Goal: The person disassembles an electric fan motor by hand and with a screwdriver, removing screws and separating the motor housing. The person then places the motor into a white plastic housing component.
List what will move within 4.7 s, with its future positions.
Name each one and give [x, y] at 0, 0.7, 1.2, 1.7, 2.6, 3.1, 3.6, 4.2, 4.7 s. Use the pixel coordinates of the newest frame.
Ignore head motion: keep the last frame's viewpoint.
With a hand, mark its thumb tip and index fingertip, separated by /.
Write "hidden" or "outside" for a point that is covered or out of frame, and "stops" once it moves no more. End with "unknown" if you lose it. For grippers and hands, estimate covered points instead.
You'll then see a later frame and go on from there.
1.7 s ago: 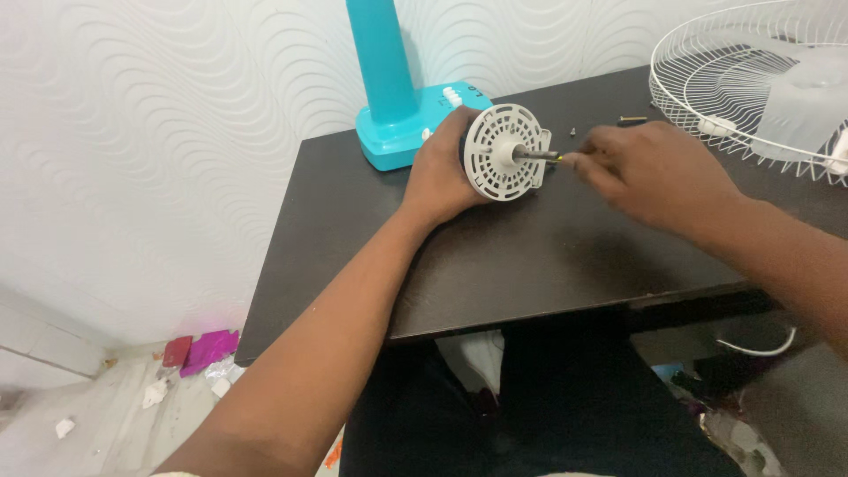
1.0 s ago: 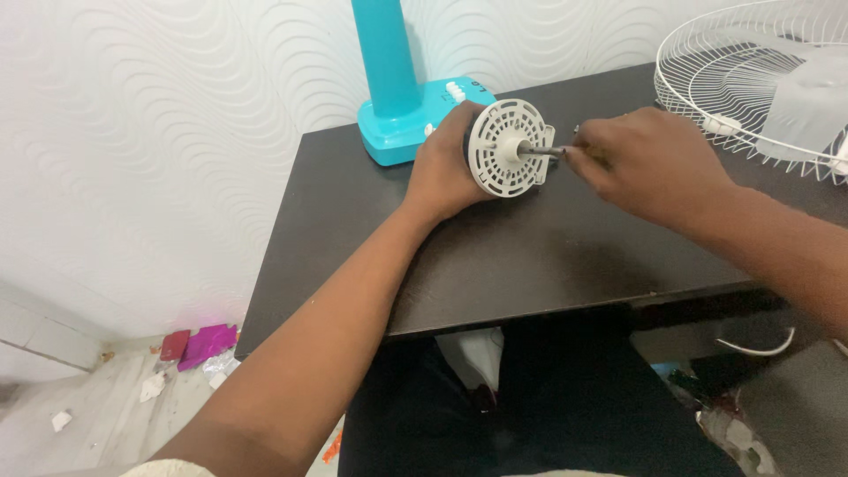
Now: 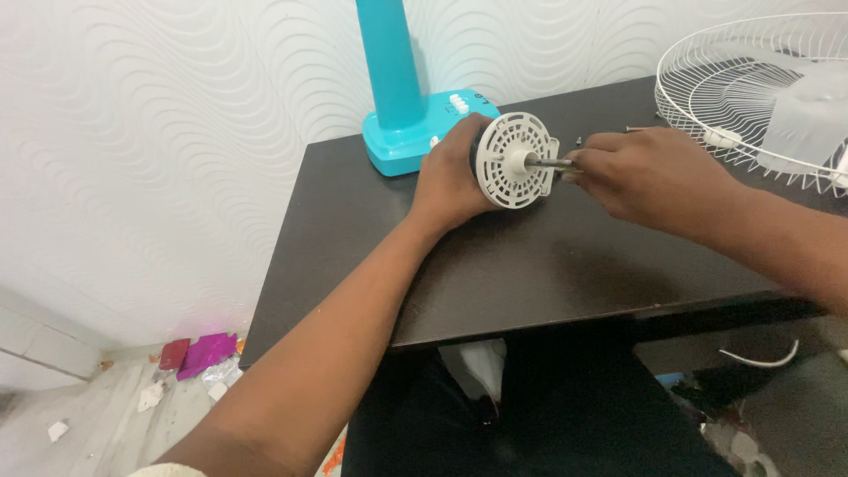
fan motor with white round vented plate: [511, 160] [513, 158] [514, 159] [508, 168] [517, 179] stops
yellow screwdriver: [570, 170] [571, 166] [686, 93] [728, 136] [812, 155] [804, 156] [752, 143] [639, 156] [657, 181]
small metal screw: hidden hidden hidden hidden [666, 115] [664, 120] [630, 108] [477, 87] [524, 128]
left hand: [526, 190]/[500, 130] [525, 190]/[499, 131] [523, 191]/[512, 125] [457, 176]/[502, 122] [653, 112]/[669, 104] [663, 119]/[666, 94] [625, 107]/[620, 101] [474, 86]/[457, 85] [529, 133]/[514, 131]
right hand: [575, 183]/[588, 171] [577, 159]/[573, 182] [673, 115]/[702, 104] [724, 157]/[744, 138] [798, 174]/[818, 161] [786, 175]/[806, 161] [755, 157]/[767, 143] [622, 159]/[632, 138] [518, 145]/[520, 119]

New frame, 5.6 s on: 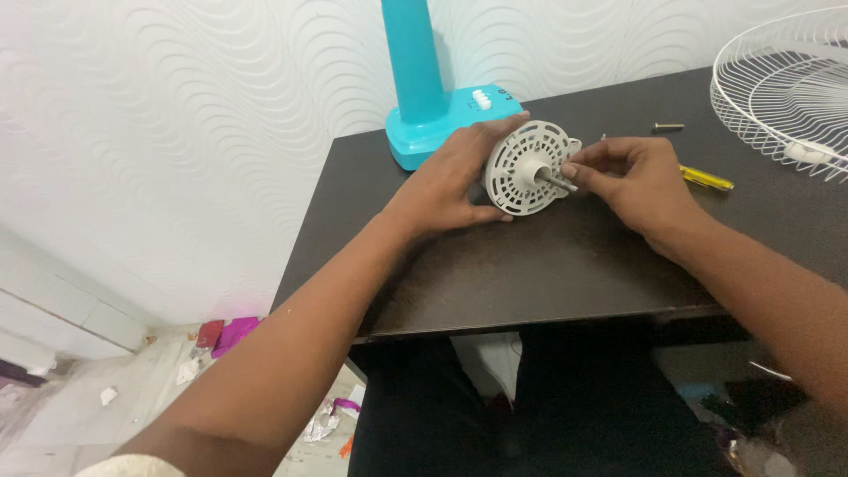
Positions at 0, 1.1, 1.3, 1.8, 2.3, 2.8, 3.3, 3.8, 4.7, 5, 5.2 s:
fan motor with white round vented plate: [527, 168] [528, 138] [533, 143] [538, 154] [539, 158] [541, 163] [528, 155] [539, 150] [514, 136] stops
yellow screwdriver: [697, 176] [697, 176] [697, 176] [697, 176] [697, 176] [697, 176] [697, 176] [668, 140] [611, 68] [563, 86] [559, 94]
small metal screw: [563, 167] [591, 95] [597, 62] [531, 148] [528, 158] [528, 162] [525, 154] [523, 151] [500, 132] stops
left hand: [510, 224]/[524, 113] [541, 179]/[508, 122] [540, 186]/[508, 119] [546, 187]/[522, 123] [546, 193]/[525, 120] [545, 195]/[527, 124] [541, 187]/[515, 123] [542, 190]/[513, 121] [519, 176]/[481, 120] stops
right hand: [568, 173]/[568, 164] [593, 94]/[603, 89] [609, 68]/[608, 58] [542, 151]/[546, 135] [538, 165]/[546, 148] [535, 171]/[545, 154] [529, 158]/[540, 145] [583, 128]/[576, 97] [633, 63]/[628, 63] [584, 78]/[571, 68] [580, 85]/[567, 73]

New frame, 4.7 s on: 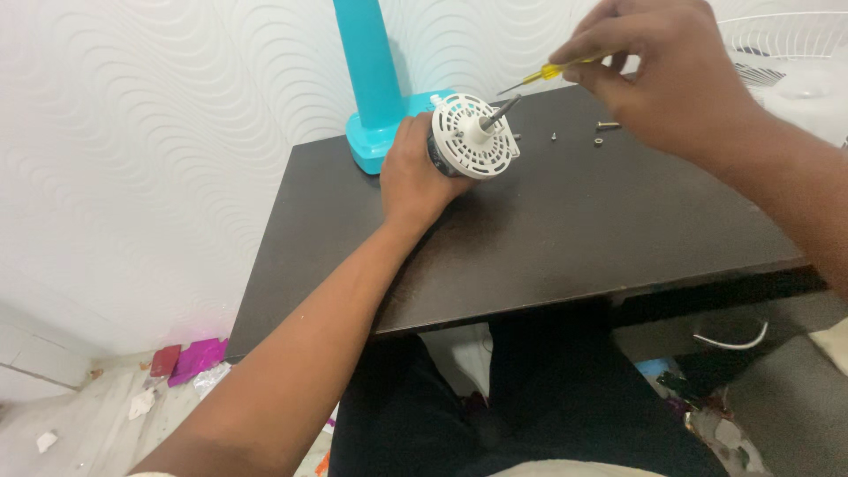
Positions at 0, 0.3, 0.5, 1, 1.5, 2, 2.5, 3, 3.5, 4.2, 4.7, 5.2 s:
yellow screwdriver: [554, 69] [507, 87] [503, 95] [490, 104] [495, 116] [499, 115] [504, 106] [499, 109] [498, 109] [497, 109] [505, 119] [497, 122]
right hand: [572, 65]/[569, 65] [531, 79]/[518, 70] [527, 86]/[515, 75] [507, 91]/[505, 83] [509, 103]/[525, 85] [509, 104]/[525, 90] [521, 109]/[531, 89] [520, 117]/[522, 84] [507, 110]/[529, 85] [523, 113]/[520, 85] [524, 124]/[532, 99] [512, 124]/[524, 104]

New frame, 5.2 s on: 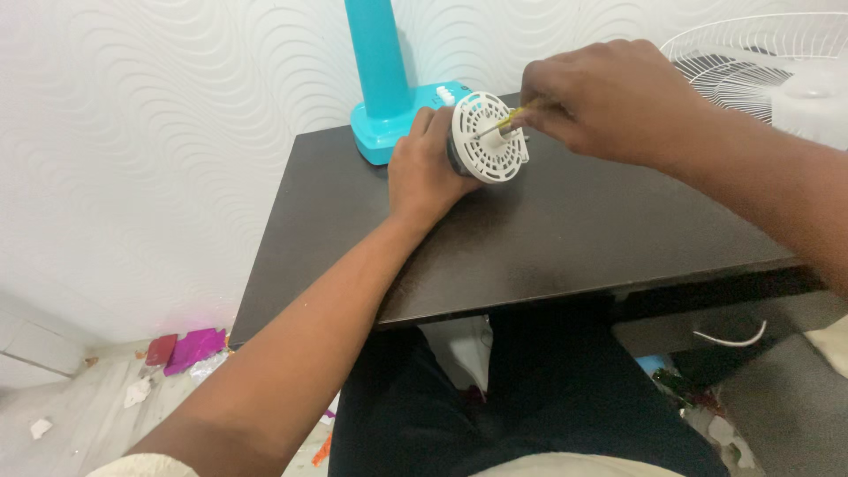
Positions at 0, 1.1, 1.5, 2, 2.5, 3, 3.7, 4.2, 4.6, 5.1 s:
fan motor with white round vented plate: [485, 138] [485, 144] [489, 148] [490, 148] [493, 152] [493, 156] [491, 155] [486, 139] [481, 139] [488, 146]
yellow screwdriver: [519, 115] [508, 140] [531, 137] [520, 142] [542, 147] [527, 153] [522, 163] [557, 156] [561, 154] [550, 164]
small metal screw: [476, 136] [476, 144] [482, 148] [481, 150] [485, 151] [487, 158] [486, 157] [471, 140] [464, 140] [475, 146]
left hand: [490, 177]/[459, 117] [487, 178]/[462, 121] [485, 184]/[470, 119] [489, 184]/[472, 117] [486, 189]/[476, 117] [498, 186]/[470, 131] [489, 185]/[470, 126] [493, 175]/[458, 125] [491, 175]/[455, 127] [490, 184]/[463, 128]
right hand: [527, 120]/[539, 100] [524, 138]/[549, 149] [547, 149]/[555, 127] [532, 142]/[553, 151] [542, 160]/[548, 140] [532, 169]/[533, 146] [526, 160]/[537, 195] [559, 161]/[557, 153] [554, 165]/[543, 145] [548, 179]/[541, 158]

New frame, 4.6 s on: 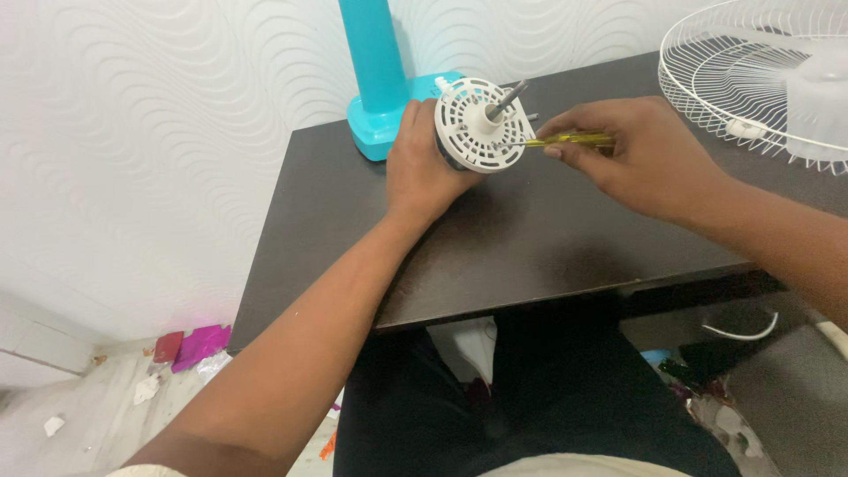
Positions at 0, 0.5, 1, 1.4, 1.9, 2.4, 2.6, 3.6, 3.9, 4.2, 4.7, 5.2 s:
fan motor with white round vented plate: [478, 127] [486, 134] [491, 144] [488, 132] [487, 130] [486, 133] [488, 134] [504, 148] stops
yellow screwdriver: [562, 140] [552, 152] [558, 169] [572, 139] [588, 101] [571, 108] [574, 105] [583, 112] [565, 114] [565, 114] [568, 118] [563, 122]
small metal screw: [461, 129] [473, 134] [480, 145] [468, 132] [459, 129] [460, 132] [462, 134] [487, 150] [484, 150] [482, 150] [485, 151] [490, 150]
left hand: [490, 164]/[451, 115] [489, 173]/[459, 116] [492, 174]/[467, 117] [495, 167]/[464, 115] [493, 173]/[468, 112] [495, 174]/[471, 112] [495, 173]/[468, 112] [502, 176]/[483, 118] [500, 181]/[478, 119] [500, 181]/[479, 117] [502, 184]/[477, 120] [496, 183]/[485, 112]
right hand: [555, 153]/[544, 132] [548, 168]/[541, 146] [544, 164]/[543, 160] [573, 142]/[569, 135] [578, 112]/[573, 95] [572, 117]/[570, 103] [569, 112]/[573, 98] [595, 106]/[586, 110] [567, 115]/[557, 106] [567, 113]/[558, 109] [572, 124]/[564, 117] [577, 113]/[584, 131]

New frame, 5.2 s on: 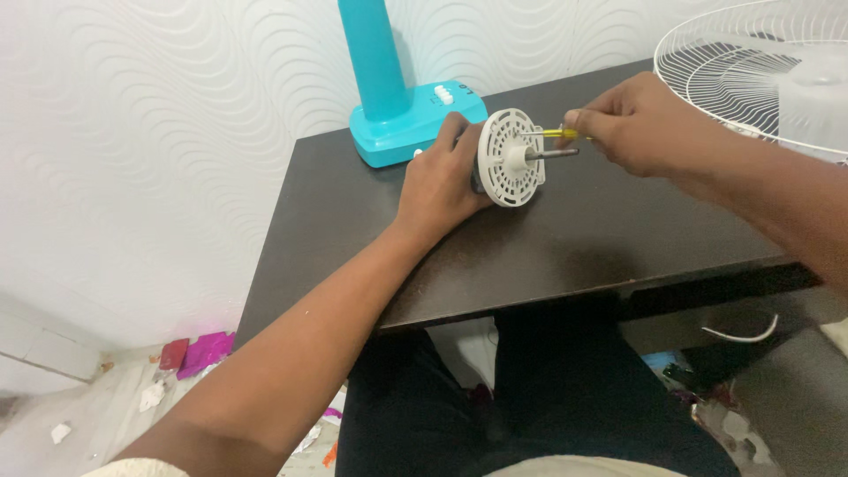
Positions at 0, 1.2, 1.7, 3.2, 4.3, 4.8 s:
fan motor with white round vented plate: [507, 159] [463, 121] [485, 121] [521, 150] [520, 156] [525, 147]
yellow screwdriver: [567, 134] [662, 162] stops
white plastic motor housing: hidden hidden hidden [449, 83] [376, 140] [380, 141]
left hand: [502, 192]/[490, 124] [483, 138]/[452, 110] [504, 154]/[467, 111] [463, 165]/[364, 40] [393, 195]/[334, 134] [394, 198]/[337, 132]
right hand: [580, 124]/[587, 141] [648, 175]/[659, 151] [762, 112]/[775, 105] [508, 22]/[492, 9] [514, 237]/[536, 100] [507, 203]/[539, 94]

